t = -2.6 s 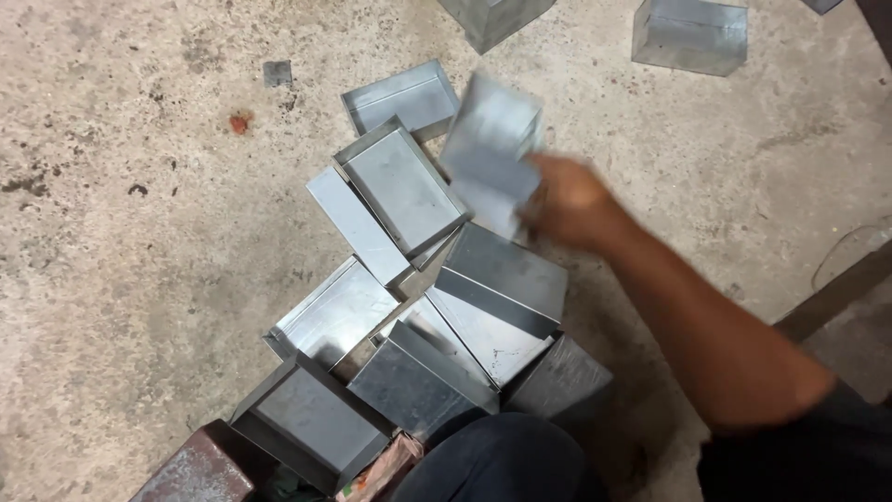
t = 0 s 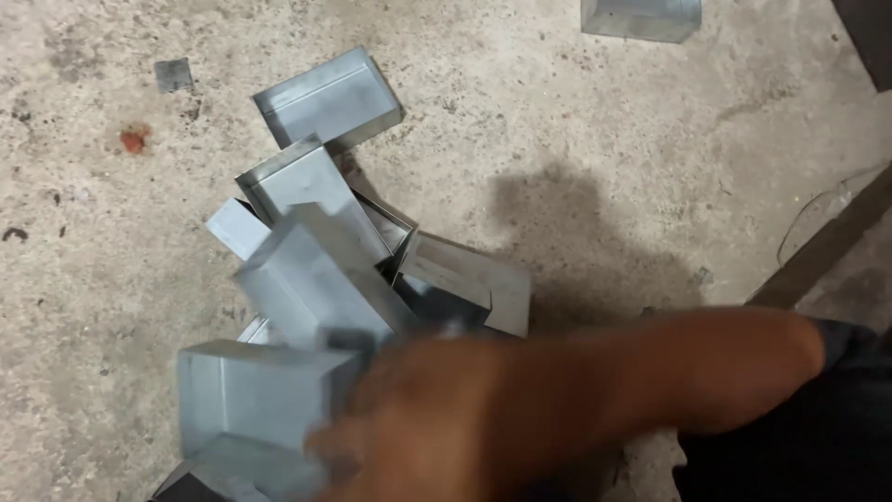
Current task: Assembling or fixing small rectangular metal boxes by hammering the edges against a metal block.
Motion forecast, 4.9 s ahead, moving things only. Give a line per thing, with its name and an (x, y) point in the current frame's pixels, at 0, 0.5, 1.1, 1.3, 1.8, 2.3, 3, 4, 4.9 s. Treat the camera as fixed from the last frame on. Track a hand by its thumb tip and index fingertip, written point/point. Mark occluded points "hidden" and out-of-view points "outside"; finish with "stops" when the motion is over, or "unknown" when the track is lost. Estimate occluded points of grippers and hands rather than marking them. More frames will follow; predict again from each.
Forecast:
ball-peen hammer: hidden hidden hidden hidden outside (355, 489) (454, 453) outside outside
rectangular metal box: (265, 404) (260, 390) (260, 390) (260, 390) (260, 390) (260, 390) outside outside outside
rectangular metal box: (251, 471) (382, 430) stops
rectangular metal box: (641, 17) (668, 26) (514, 80) (534, 160) (658, 310) stops
rectangular metal box: (328, 100) (328, 100) (378, 89) (419, 78) (550, 222) stops
right hand: (374, 398)/(321, 357) (561, 50)/(603, 25) (441, 118)/(441, 100) (471, 127)/(485, 105) (417, 401)/(413, 373) outside (440, 451)/(437, 456) outside outside

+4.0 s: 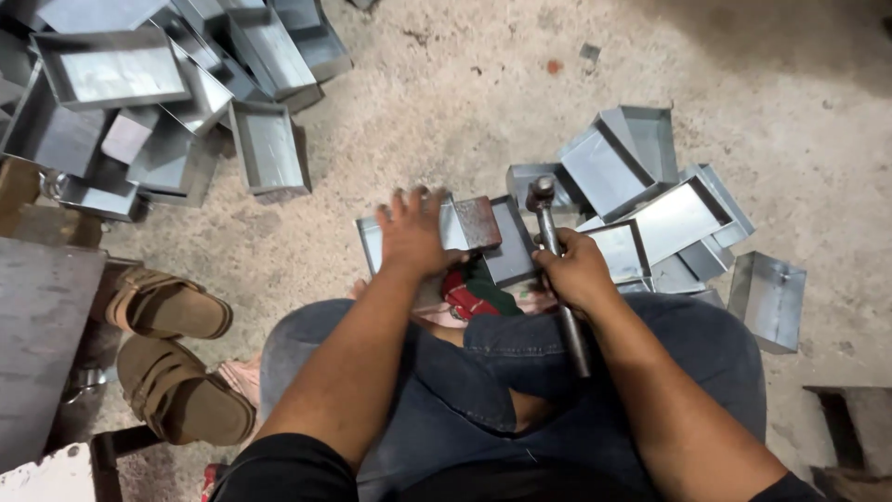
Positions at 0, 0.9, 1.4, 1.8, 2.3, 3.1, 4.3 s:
ball-peen hammer: (557, 265) (560, 186) (511, 200) (507, 212) (506, 217) (565, 175) (521, 204)
rectangular metal box: (411, 237) (427, 227) (424, 227) (410, 216) (402, 220) (420, 231) (422, 227)
left hand: (462, 258)/(444, 199) (440, 271)/(435, 189) (435, 273)/(435, 192) (428, 260)/(417, 179) (445, 229)/(396, 168) (401, 226)/(409, 207) (427, 244)/(406, 188)
right hand: (534, 251)/(537, 242) (540, 214)/(558, 177) (504, 226)/(510, 192) (507, 237)/(510, 204) (506, 242)/(507, 206) (563, 208)/(577, 178) (521, 228)/(525, 190)

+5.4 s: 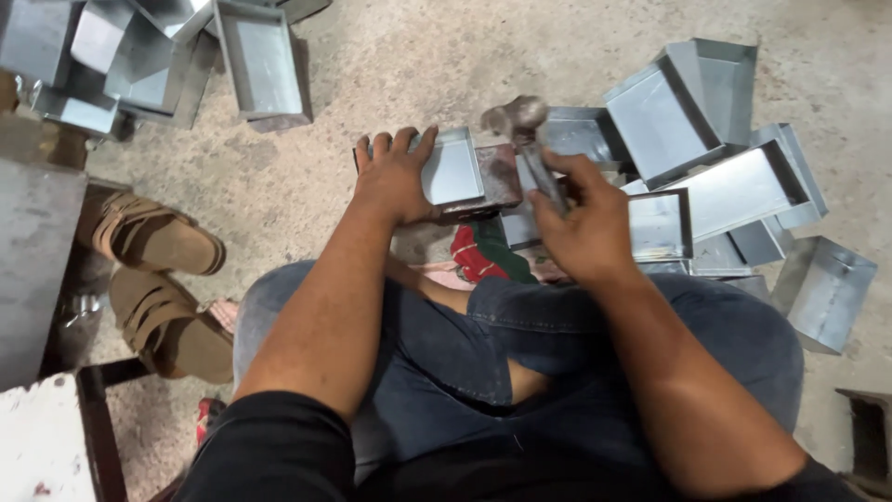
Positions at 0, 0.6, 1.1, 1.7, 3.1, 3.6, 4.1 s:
ball-peen hammer: (537, 165) (576, 164) (521, 170) (527, 237) (502, 262) (610, 158) (567, 167)
rectangular metal box: (425, 170) (435, 188) (409, 197) outside hidden hidden hidden
rectangular metal box: (661, 120) (661, 120) (661, 120) (661, 120) (417, 117) (417, 165) (440, 168)
left hand: (437, 220)/(433, 125) (443, 211)/(413, 133) (426, 185)/(378, 143) outside (398, 126)/(403, 127) (415, 147)/(417, 113) (436, 156)/(440, 145)
right hand: (532, 193)/(540, 155) (571, 204)/(591, 173) (514, 198)/(523, 161) (497, 220)/(509, 184) (504, 176)/(534, 132) (590, 168)/(614, 128) (589, 188)/(595, 151)

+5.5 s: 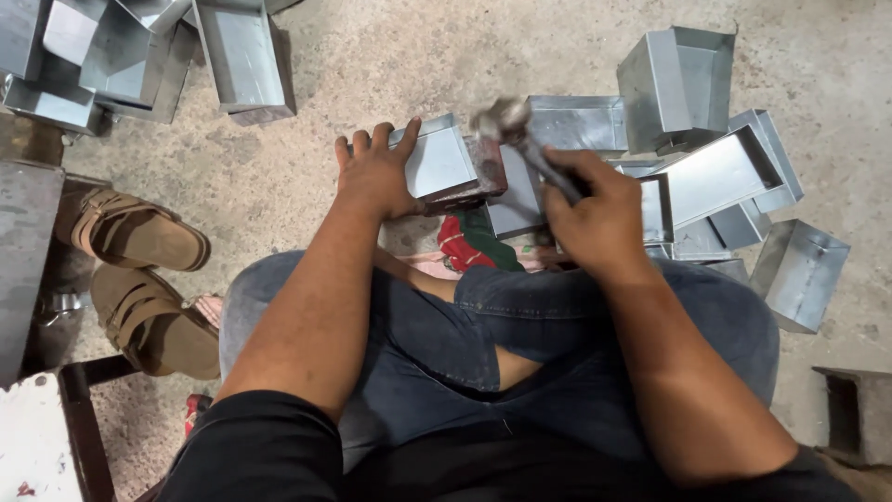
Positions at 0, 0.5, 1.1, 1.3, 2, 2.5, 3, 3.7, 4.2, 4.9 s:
ball-peen hammer: (537, 156) (544, 150) (597, 118) (674, 98) (615, 104) (571, 133) (520, 171) (509, 157) (529, 224) (500, 220)
rectangular metal box: (418, 162) (398, 160) (408, 194) (424, 170) (433, 166) (418, 151) (415, 156) (400, 176) (353, 159) hidden
rectangular metal box: (638, 212) (638, 212) (638, 212) (638, 212) (638, 212) (638, 212) (638, 212) (638, 212) (638, 212) (597, 199)
left hand: (424, 215)/(416, 115) (446, 167)/(394, 114) (382, 167)/(388, 152) (400, 165)/(413, 139) (413, 175)/(421, 145) (432, 201)/(394, 121) (415, 216)/(405, 108) (400, 177)/(367, 136) (332, 198)/(337, 142) (447, 171)/(429, 156)
right hand: (549, 184)/(551, 154) (550, 180)/(553, 141) (581, 158)/(606, 117) (653, 145)/(680, 112) (587, 155)/(607, 120) (571, 170)/(584, 128) (534, 181)/(531, 146) (530, 185)/(538, 150) (505, 219)/(515, 190) (672, 163)/(702, 167)

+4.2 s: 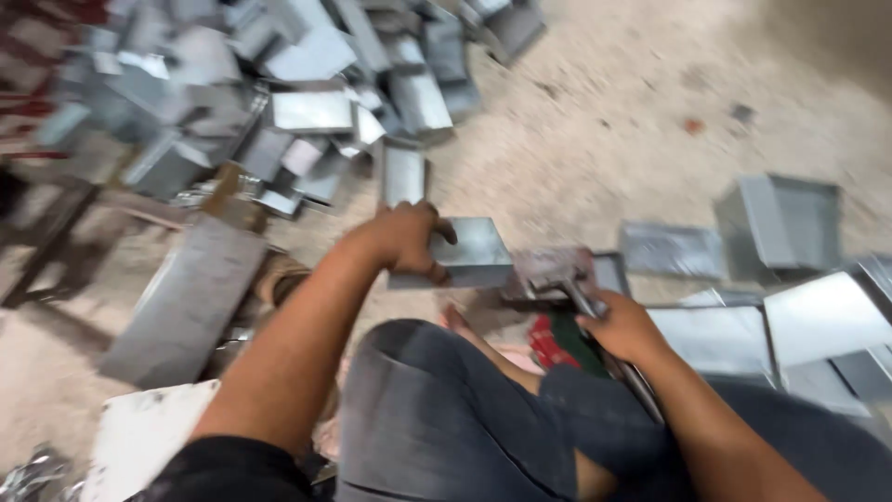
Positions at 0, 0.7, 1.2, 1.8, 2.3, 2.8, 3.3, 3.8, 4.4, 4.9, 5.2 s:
ball-peen hammer: (602, 328) (573, 317) (594, 354) (612, 274) (638, 258) (610, 261) (638, 241) (595, 265) (637, 249) (684, 245) (843, 243)
rectangular metal box: (708, 342) (672, 313) (547, 280) (513, 266) (574, 265) (605, 262) (565, 264) (529, 257) (496, 255) (533, 270) (562, 257)
left hand: (434, 280)/(444, 238) (528, 270)/(514, 257) (580, 305)/(563, 238) (488, 251)/(502, 235) (508, 259)/(512, 250) (506, 262)/(513, 247) (517, 321)/(513, 235) (507, 305)/(503, 227) (521, 264)/(481, 215) (479, 258)/(499, 237) (492, 264)/(500, 243)
right hand: (579, 320)/(590, 295) (760, 290)/(797, 298) (643, 277)/(674, 253) (608, 300)/(626, 271) (659, 296)/(664, 266) (629, 296)/(631, 257) (643, 285)/(652, 257) (608, 300)/(607, 274) (634, 290)/(650, 261) (676, 289)/(703, 258) (758, 273)/(796, 259)

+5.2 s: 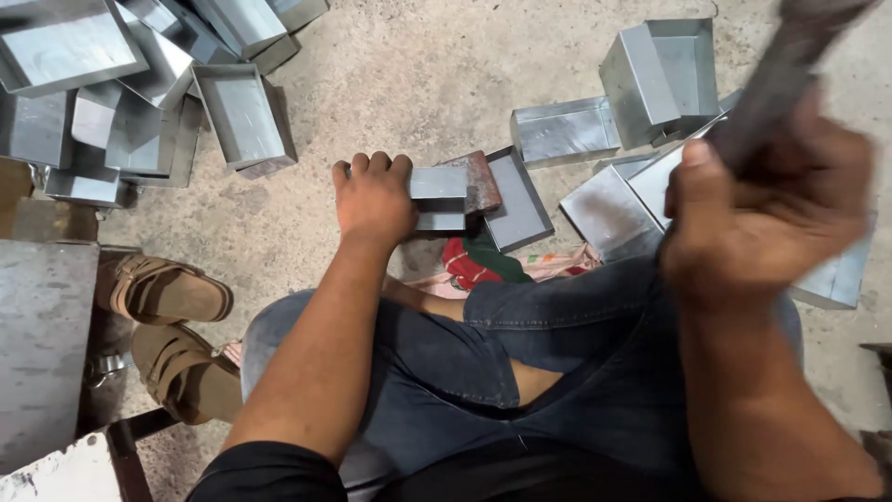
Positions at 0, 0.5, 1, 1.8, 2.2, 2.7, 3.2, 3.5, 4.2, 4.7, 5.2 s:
ball-peen hammer: (767, 91) (539, 131) (546, 142) (497, 201) (500, 156) (506, 203) (508, 246) (508, 246) (508, 246) (525, 229) (630, 103)
rectangular metal box: (422, 198) (422, 196) (430, 195) (415, 188) (424, 195) (399, 196) hidden hidden hidden hidden hidden
dull gray metal box: (516, 199) (516, 199) (516, 199) (516, 199) (516, 199) (516, 199) (516, 199) (516, 199) (510, 128) (397, 157) (425, 178)
left hand: (400, 198)/(403, 172) (399, 201)/(401, 175) (436, 236)/(405, 149) (417, 240)/(393, 155) (414, 245)/(404, 157) (376, 247)/(367, 155) unknown
right hand: (677, 149)/(717, 122) (541, 189)/(544, 147) (558, 187)/(562, 144) (534, 218)/(521, 186) (523, 195)/(524, 168) (511, 224)/(516, 198) (547, 200)/(566, 192) (542, 217)/(562, 203) (561, 161)/(570, 157) (509, 218)/(515, 181) (601, 157)/(614, 125)

